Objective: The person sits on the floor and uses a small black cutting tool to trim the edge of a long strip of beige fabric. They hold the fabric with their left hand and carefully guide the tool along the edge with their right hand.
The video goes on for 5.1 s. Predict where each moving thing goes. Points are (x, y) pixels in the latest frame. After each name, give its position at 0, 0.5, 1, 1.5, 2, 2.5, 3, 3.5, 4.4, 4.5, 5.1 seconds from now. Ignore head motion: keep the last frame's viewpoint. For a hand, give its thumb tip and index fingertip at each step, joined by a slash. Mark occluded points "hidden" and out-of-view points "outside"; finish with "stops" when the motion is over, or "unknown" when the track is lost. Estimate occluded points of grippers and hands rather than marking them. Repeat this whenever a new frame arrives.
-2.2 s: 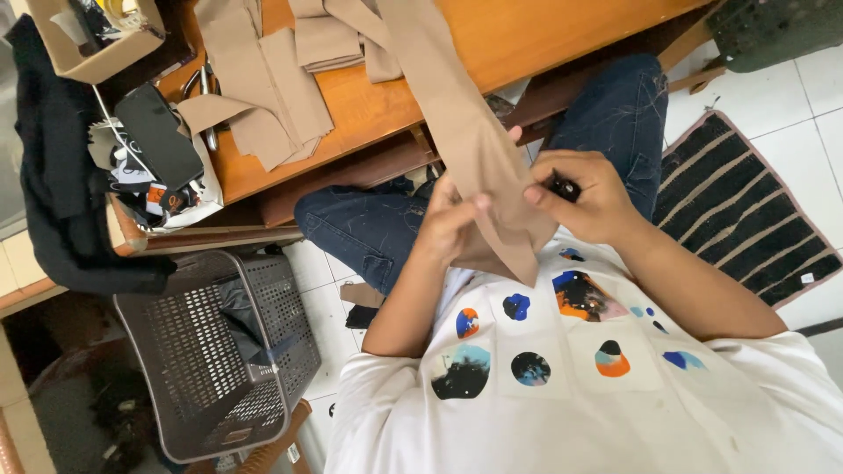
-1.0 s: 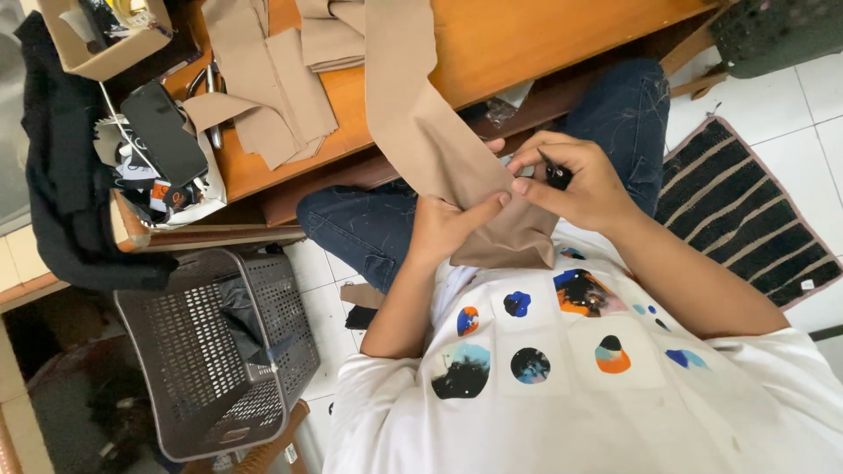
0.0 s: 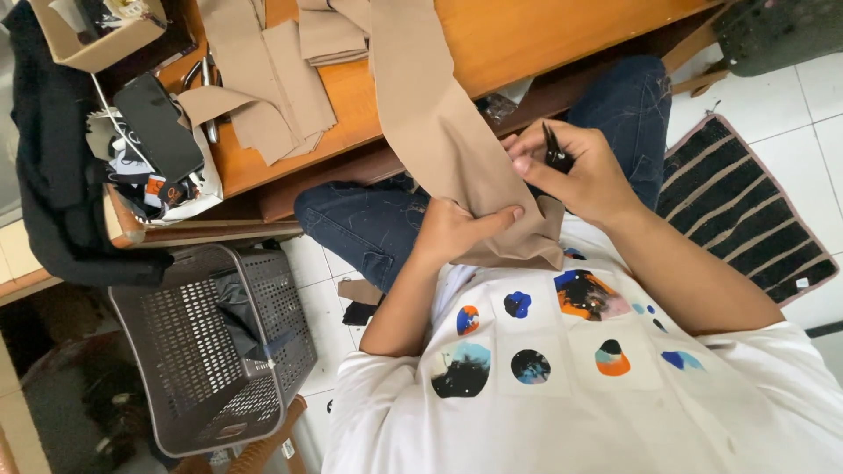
long beige fabric strip: (435, 129) (438, 131) (434, 134) (428, 140) (415, 150) (416, 147) (416, 148) (418, 147) (433, 142) (435, 134) (430, 140)
black thread snips: (556, 150) (556, 149) (574, 165) (588, 156) (570, 184) (569, 179) (564, 171) (565, 169) (575, 181) (585, 175) (573, 194)
left hand: (517, 217)/(505, 169) (519, 223)/(508, 181) (524, 207)/(511, 152) (515, 201)/(505, 160) (494, 186)/(484, 155) (492, 177)/(474, 150) (490, 179)/(479, 156) (493, 180)/(483, 159) (435, 172)/(480, 131) (442, 206)/(477, 150) (494, 193)/(470, 158)
right hand: (508, 164)/(508, 157) (514, 159)/(511, 153) (594, 124)/(545, 156) (545, 158)/(546, 163) (524, 195)/(523, 190) (521, 198)/(520, 180) (529, 173)/(524, 172) (529, 169)/(524, 171) (529, 192)/(543, 183) (534, 185)/(551, 174) (581, 175)/(548, 182)

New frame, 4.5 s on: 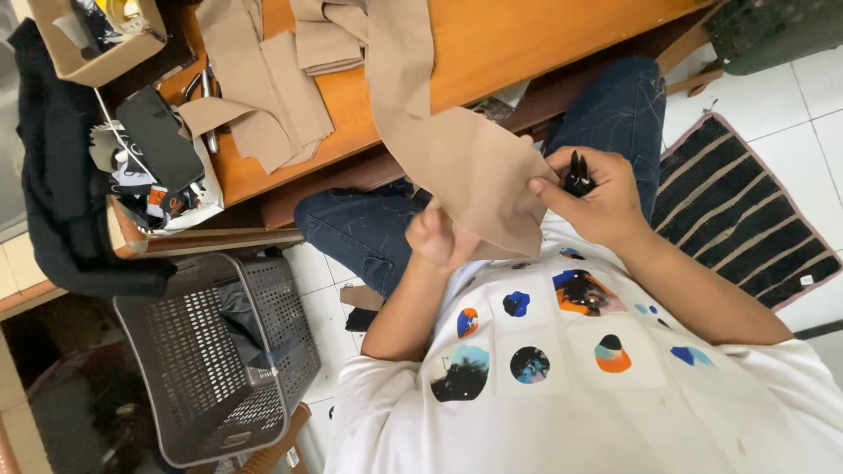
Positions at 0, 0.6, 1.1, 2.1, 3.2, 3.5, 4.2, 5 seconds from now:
long beige fabric strip: (428, 138) (423, 144) (414, 145) (416, 151) (417, 151) (424, 145) (415, 145) (427, 152)
black thread snips: (577, 175) (565, 194) (537, 182) (521, 199) (563, 200) (577, 209) (558, 216) (526, 196)
left hand: (436, 209)/(470, 153) (488, 195)/(463, 161) (495, 200)/(480, 153) (510, 204)/(483, 182) (524, 217)/(498, 152) (412, 245)/(467, 133) (488, 185)/(473, 166) (513, 197)/(489, 171)
right hand: (526, 186)/(543, 174) (571, 175)/(540, 182) (554, 183)/(536, 198) (535, 194)/(528, 226) (512, 207)/(518, 198) (532, 209)/(529, 208) (529, 218)/(527, 221) (540, 186)/(524, 218)

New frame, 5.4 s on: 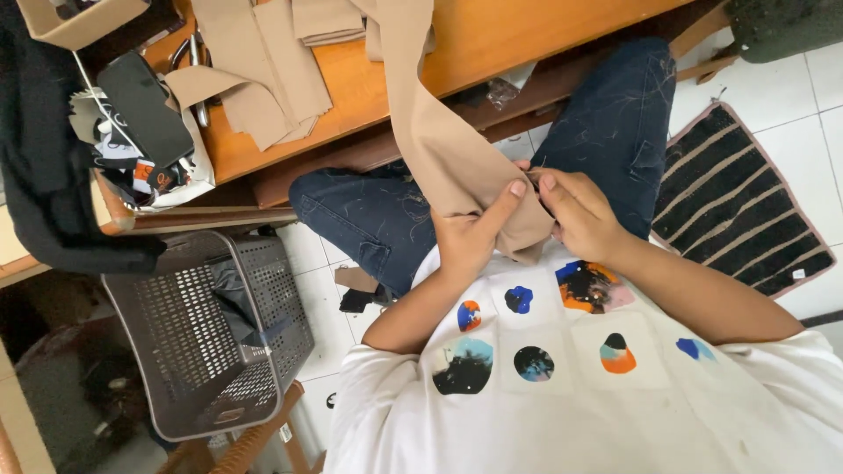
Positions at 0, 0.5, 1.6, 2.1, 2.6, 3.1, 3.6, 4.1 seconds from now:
black thread snips: (535, 180) (532, 178) (530, 175) (528, 170) (527, 170) (578, 210) (584, 186) (578, 151)
left hand: (531, 186)/(514, 163) (526, 186)/(514, 164) (529, 189)/(513, 158) (530, 186)/(511, 152) (529, 185)/(513, 153) (494, 193)/(459, 130) (499, 190)/(453, 136) (512, 195)/(476, 143)
right hand: (545, 171)/(525, 212) (539, 168)/(534, 217) (538, 167)/(534, 214) (532, 165)/(533, 215) (536, 160)/(537, 212) (531, 210)/(541, 209) (535, 200)/(538, 182) (537, 162)/(539, 162)

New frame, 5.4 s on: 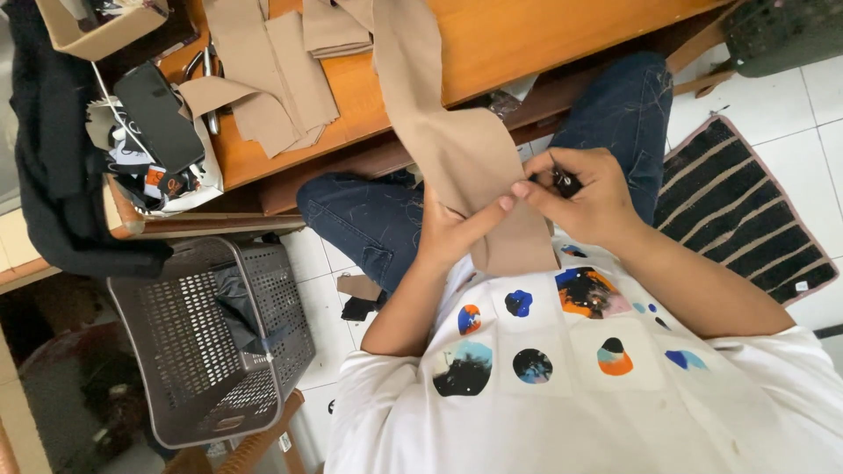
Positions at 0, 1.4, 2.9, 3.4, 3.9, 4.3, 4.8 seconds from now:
long beige fabric strip: (450, 145) (454, 135) (413, 112) (392, 95) (391, 91) (436, 132) (455, 142)
black thread snips: (564, 180) (584, 222) hidden hidden outside (603, 183) (575, 159)
left hand: (513, 201)/(480, 138) (437, 197)/(470, 132) (451, 166)/(433, 133) (416, 143)/(403, 117) (430, 154)/(426, 124) (500, 211)/(489, 169) (505, 214)/(486, 175)
right hand: (515, 184)/(522, 175) (546, 228)/(555, 233) unknown

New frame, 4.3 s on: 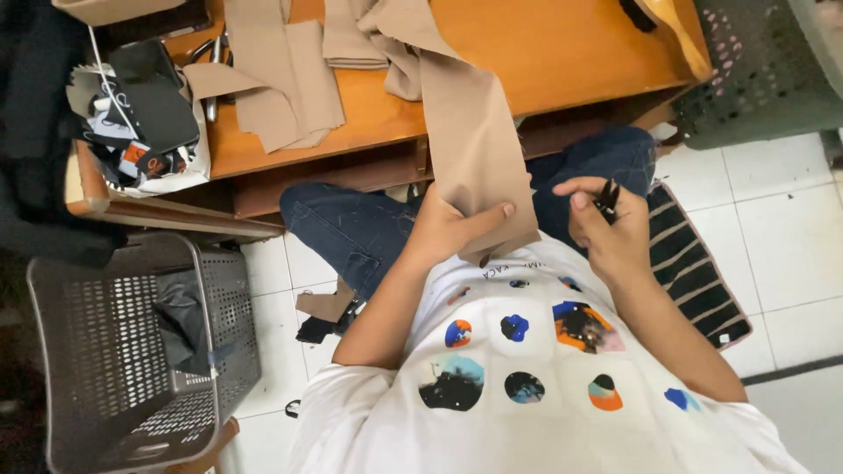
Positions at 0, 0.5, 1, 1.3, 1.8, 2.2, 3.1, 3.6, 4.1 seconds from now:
long beige fabric strip: (469, 132) (483, 145) (450, 150) (456, 158) (458, 156) (460, 157) (462, 154) stops
black thread snips: (607, 201) (589, 175) (586, 166) (546, 211) (537, 214) (540, 214) (560, 206) (572, 228) (583, 208)
left hand: (521, 212)/(512, 174) (523, 216)/(506, 180) (501, 194)/(485, 163) (512, 208)/(494, 176) (514, 210)/(484, 170) (515, 216)/(478, 170) (528, 208)/(506, 173) (513, 196)/(498, 148) (516, 202)/(505, 146)
right hand: (573, 192)/(560, 186) (541, 181)/(544, 176) (572, 171)/(544, 176) (553, 196)/(537, 229) (545, 199)/(538, 241) (545, 194)/(542, 238) (572, 190)/(539, 207) (528, 226)/(532, 234) (539, 212)/(538, 200)

